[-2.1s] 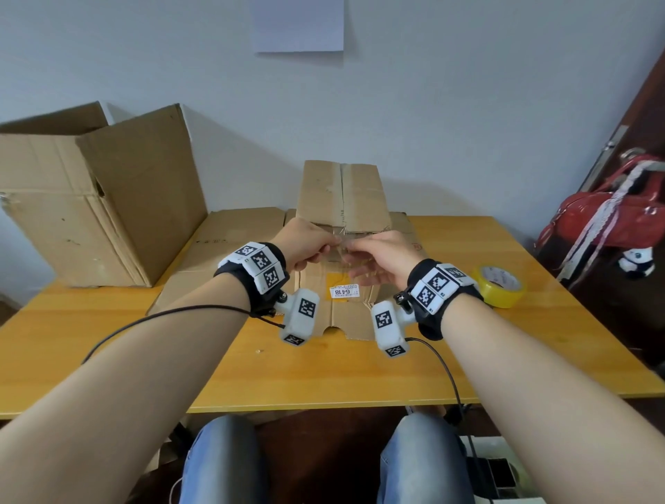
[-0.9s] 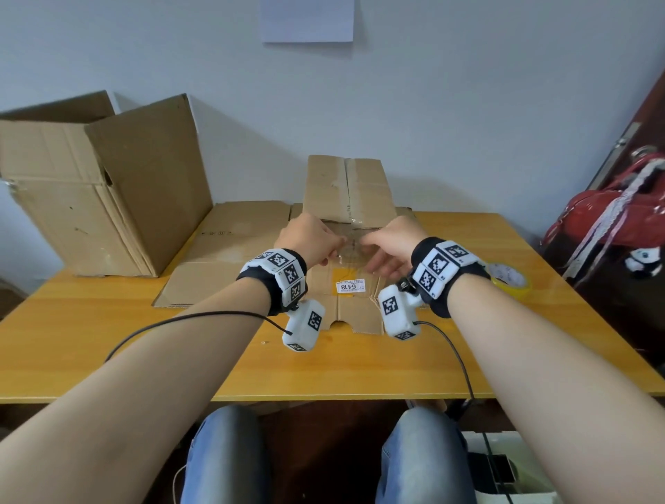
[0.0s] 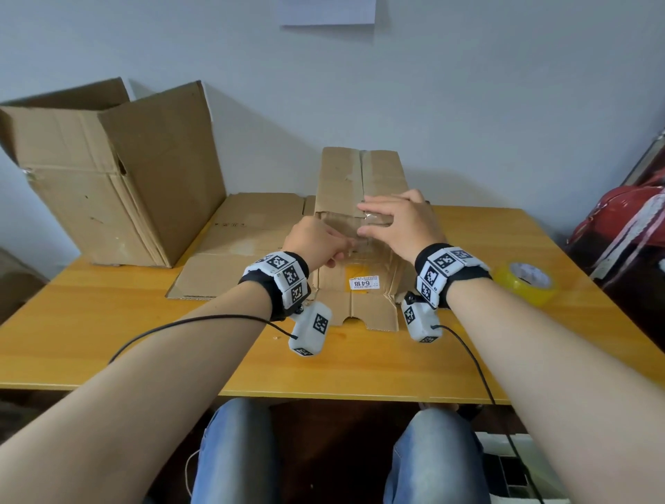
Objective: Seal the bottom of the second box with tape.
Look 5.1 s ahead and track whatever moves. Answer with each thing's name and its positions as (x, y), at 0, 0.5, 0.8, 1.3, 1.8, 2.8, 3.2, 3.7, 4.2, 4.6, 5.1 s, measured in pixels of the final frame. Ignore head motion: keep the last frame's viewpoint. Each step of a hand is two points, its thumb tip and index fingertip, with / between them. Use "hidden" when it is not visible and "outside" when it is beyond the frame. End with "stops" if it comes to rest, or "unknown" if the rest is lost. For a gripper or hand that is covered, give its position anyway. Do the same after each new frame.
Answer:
small cardboard box with yellow tape patch: (361, 220) (361, 220) (361, 220) (361, 220) (361, 216) (368, 99) (359, 152) (360, 177) (358, 204) (359, 199) (448, 170)
left hand: (355, 239)/(347, 250) (342, 202)/(341, 197) (348, 211)/(361, 210) (358, 227)/(361, 209) (345, 204)/(342, 182) (304, 168)/(293, 98) (312, 128)/(307, 135) (322, 182)/(299, 117) (341, 198)/(351, 197) (340, 199)/(312, 177) (432, 177)/(397, 155)
right hand: (358, 228)/(360, 202) (347, 248)/(361, 214) (345, 243)/(364, 219) (366, 227)/(366, 206) (378, 204)/(416, 194) (424, 186)/(403, 141) (431, 123)/(410, 144) (420, 189)/(439, 131) (391, 201)/(384, 212) (393, 199)/(410, 185) (511, 171)/(517, 147)

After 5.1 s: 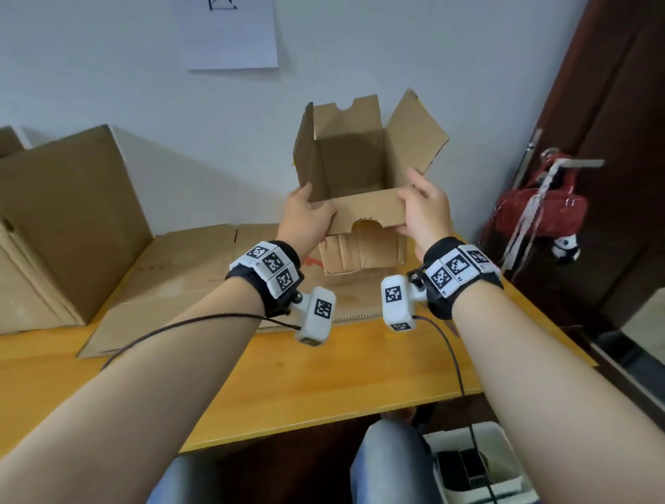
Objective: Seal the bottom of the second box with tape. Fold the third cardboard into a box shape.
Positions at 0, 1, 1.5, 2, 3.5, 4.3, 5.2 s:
small cardboard box with yellow tape patch: (361, 192) (454, 211) (447, 210) stops
large KANS cardboard box: (226, 275) (226, 275) (226, 275) (226, 275) (226, 275) (249, 280) (254, 233)
left hand: (336, 202)/(307, 184) (436, 209)/(424, 202) (410, 217)/(410, 224) (282, 272)/(294, 270) (201, 310)/(214, 311) (105, 324)/(92, 304) (157, 234)/(161, 245)
right hand: (401, 191)/(406, 170) (507, 202)/(492, 202) (510, 211)/(492, 227) (366, 260)/(362, 259) (305, 325)/(286, 293) (308, 299)/(295, 287) (342, 225)/(342, 209)

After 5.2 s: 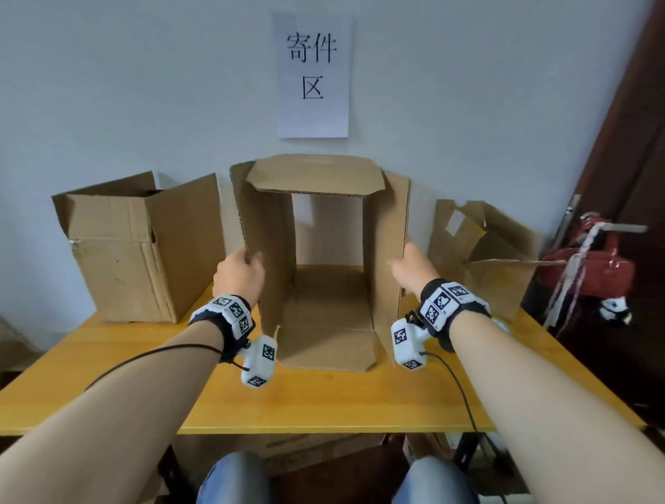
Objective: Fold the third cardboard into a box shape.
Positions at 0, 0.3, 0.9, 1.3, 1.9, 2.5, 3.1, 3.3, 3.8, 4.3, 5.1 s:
large KANS cardboard box: (324, 260) (329, 258) (351, 252) (357, 244) (365, 242) (369, 248) (366, 242) (368, 239) (370, 234) (356, 235) (318, 203)
left hand: (259, 252)/(258, 261) (264, 261)/(261, 274) (305, 244)/(294, 229) (350, 243)/(331, 229) (360, 181)/(340, 182) (326, 190)/(334, 193) (332, 188)/(334, 191) (342, 210)/(343, 180) (359, 213)/(339, 192) (341, 181)/(324, 175) (261, 130)/(248, 150)
right hand: (395, 259)/(396, 247) (395, 245)/(407, 214) (330, 198)/(343, 189) (327, 207)/(335, 193) (349, 233)/(346, 237) (381, 328)/(401, 330) (385, 279)/(383, 281) (379, 272)/(377, 272) (393, 241)/(384, 240) (423, 229)/(430, 210) (329, 240)/(353, 194)

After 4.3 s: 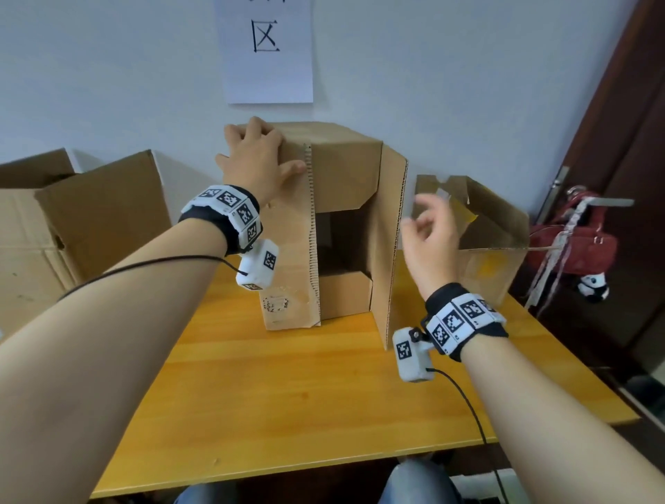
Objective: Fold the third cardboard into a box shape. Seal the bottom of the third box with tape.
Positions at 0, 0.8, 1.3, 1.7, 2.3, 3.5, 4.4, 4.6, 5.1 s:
large KANS cardboard box: (327, 227) (277, 191) (286, 244) (291, 258) (290, 259) (293, 266) stops
yellow tape roll: (480, 326) (480, 326) hidden hidden hidden hidden (496, 324) (496, 324) (466, 284)
left hand: (305, 160)/(283, 151) (181, 90)/(164, 119) (135, 101)/(139, 145) (166, 175)/(169, 201) (233, 127)/(222, 105) (295, 199)/(286, 191) (307, 198)/(278, 190) (307, 198)/(278, 193) (292, 193)/(282, 209)
right hand: (410, 220)/(418, 196) (292, 242)/(321, 178) (297, 188)/(315, 165) (308, 174)/(312, 156) (307, 205)/(301, 208) (319, 209)/(311, 216) (471, 335)/(474, 344) (473, 330)/(468, 323) (424, 231)/(448, 246)

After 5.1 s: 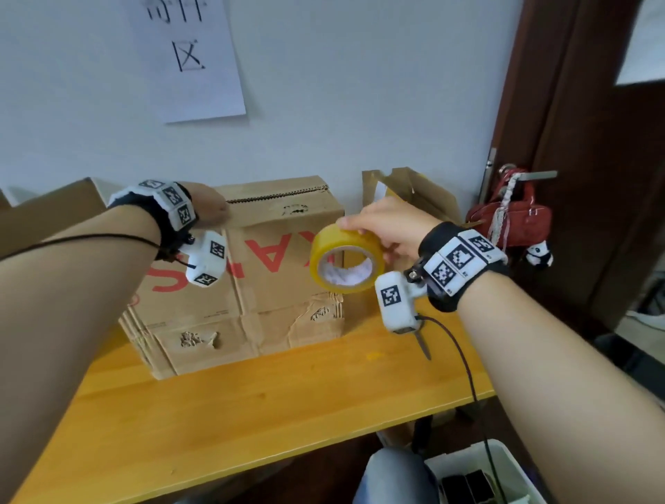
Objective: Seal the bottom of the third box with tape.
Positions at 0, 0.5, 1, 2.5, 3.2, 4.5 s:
yellow tape roll: (347, 259) (215, 159) (216, 168) stops
left hand: (218, 200)/(213, 217) (176, 173)/(181, 193) (192, 160)/(198, 170) (209, 166)/(214, 175) (210, 168)/(217, 179) (215, 170)/(220, 185)
right hand: (336, 220)/(360, 231) (228, 136)/(231, 150) (216, 164)/(219, 173) (228, 165)/(221, 171) (233, 171)/(228, 174) (235, 173)/(235, 174)

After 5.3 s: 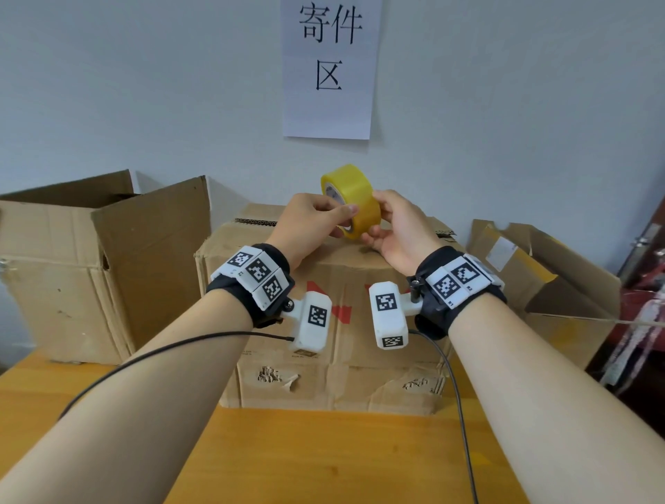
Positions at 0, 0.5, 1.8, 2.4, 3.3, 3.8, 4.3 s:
left hand: (352, 203)/(349, 219) (348, 199)/(347, 215) (356, 188)/(359, 179) (360, 182)/(355, 186) (357, 192)/(359, 187) (359, 183)/(360, 187) (352, 186)/(354, 174)
right hand: (371, 196)/(363, 202) (367, 204)/(356, 195) (350, 207)/(346, 194) (351, 208)/(348, 190) (352, 205)/(348, 195) stops

